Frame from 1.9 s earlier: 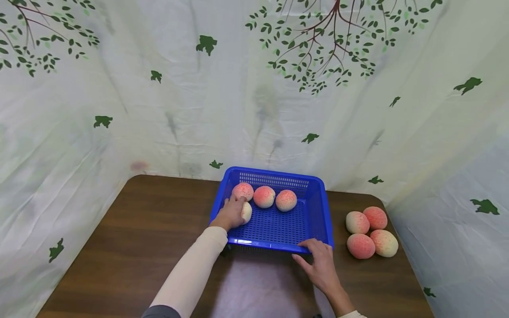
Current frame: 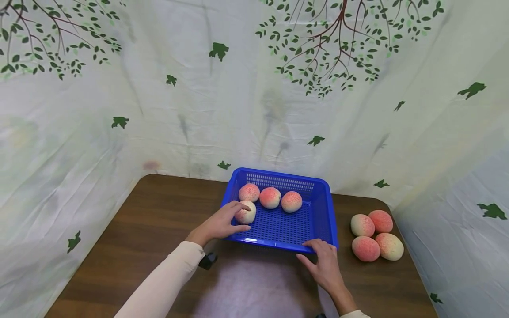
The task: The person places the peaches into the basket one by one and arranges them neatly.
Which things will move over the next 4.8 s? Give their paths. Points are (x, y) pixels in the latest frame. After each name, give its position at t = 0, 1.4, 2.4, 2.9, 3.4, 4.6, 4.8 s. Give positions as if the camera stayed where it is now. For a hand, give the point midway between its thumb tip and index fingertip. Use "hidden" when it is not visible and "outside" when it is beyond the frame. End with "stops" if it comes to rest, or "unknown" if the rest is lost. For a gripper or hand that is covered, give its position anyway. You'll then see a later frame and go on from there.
left hand: (242, 219) (239, 240) stops
right hand: (293, 251) (292, 250) (307, 245) (348, 241) (364, 245) stops

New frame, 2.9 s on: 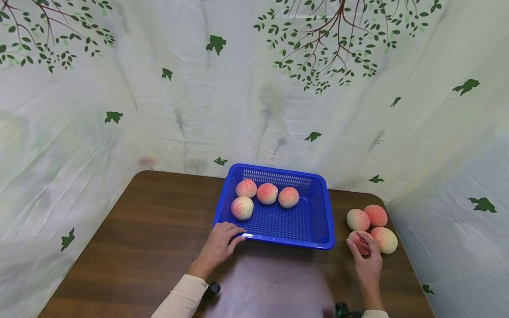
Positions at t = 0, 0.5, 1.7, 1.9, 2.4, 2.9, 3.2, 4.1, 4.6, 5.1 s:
pink and cream peach: (360, 242) (360, 242) (361, 242) (361, 242) (362, 238) (352, 221) (335, 212) (288, 201) (276, 203) (267, 209)
right hand: (345, 236) (360, 239) (356, 239) (357, 240) (358, 236) (347, 219) (330, 208) (281, 198) (269, 199) (260, 205)

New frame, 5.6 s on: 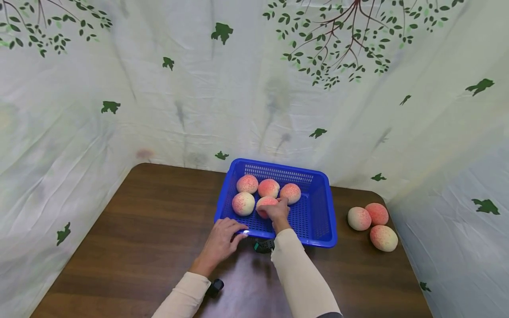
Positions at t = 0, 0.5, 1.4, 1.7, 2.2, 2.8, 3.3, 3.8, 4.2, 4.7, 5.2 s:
right hand: (260, 203) (259, 203) (268, 200) (275, 199) (300, 201) (339, 207) (380, 219) (382, 228) (378, 230) (385, 234) (387, 233)

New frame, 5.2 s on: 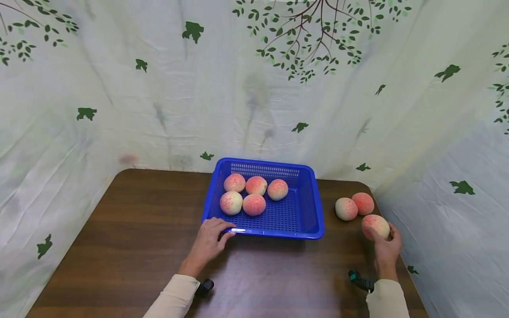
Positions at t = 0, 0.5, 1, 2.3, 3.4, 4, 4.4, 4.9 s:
pink and cream peach: (375, 228) (367, 219) (347, 210) (287, 197) (277, 208) stops
right hand: (371, 222) (363, 215) (343, 208) (280, 194) (272, 207) stops

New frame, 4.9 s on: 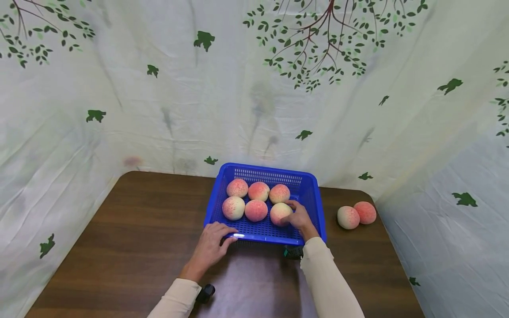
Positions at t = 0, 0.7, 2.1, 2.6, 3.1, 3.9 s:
right hand: (275, 212) (292, 200) (347, 213) (344, 217) stops

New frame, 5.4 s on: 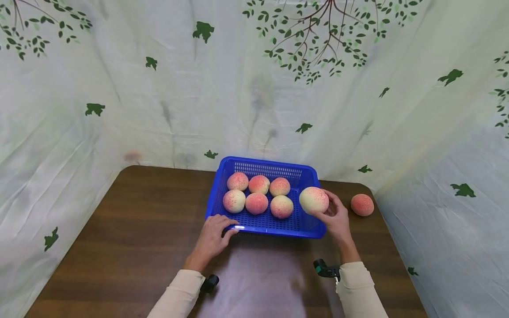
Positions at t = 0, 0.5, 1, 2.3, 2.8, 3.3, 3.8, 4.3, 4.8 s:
pink and cream peach: (314, 201) (288, 204) (276, 207) (265, 218) stops
right hand: (309, 200) (283, 202) (270, 205) (259, 215) (258, 215) (271, 213) (298, 200) (325, 195) (356, 191)

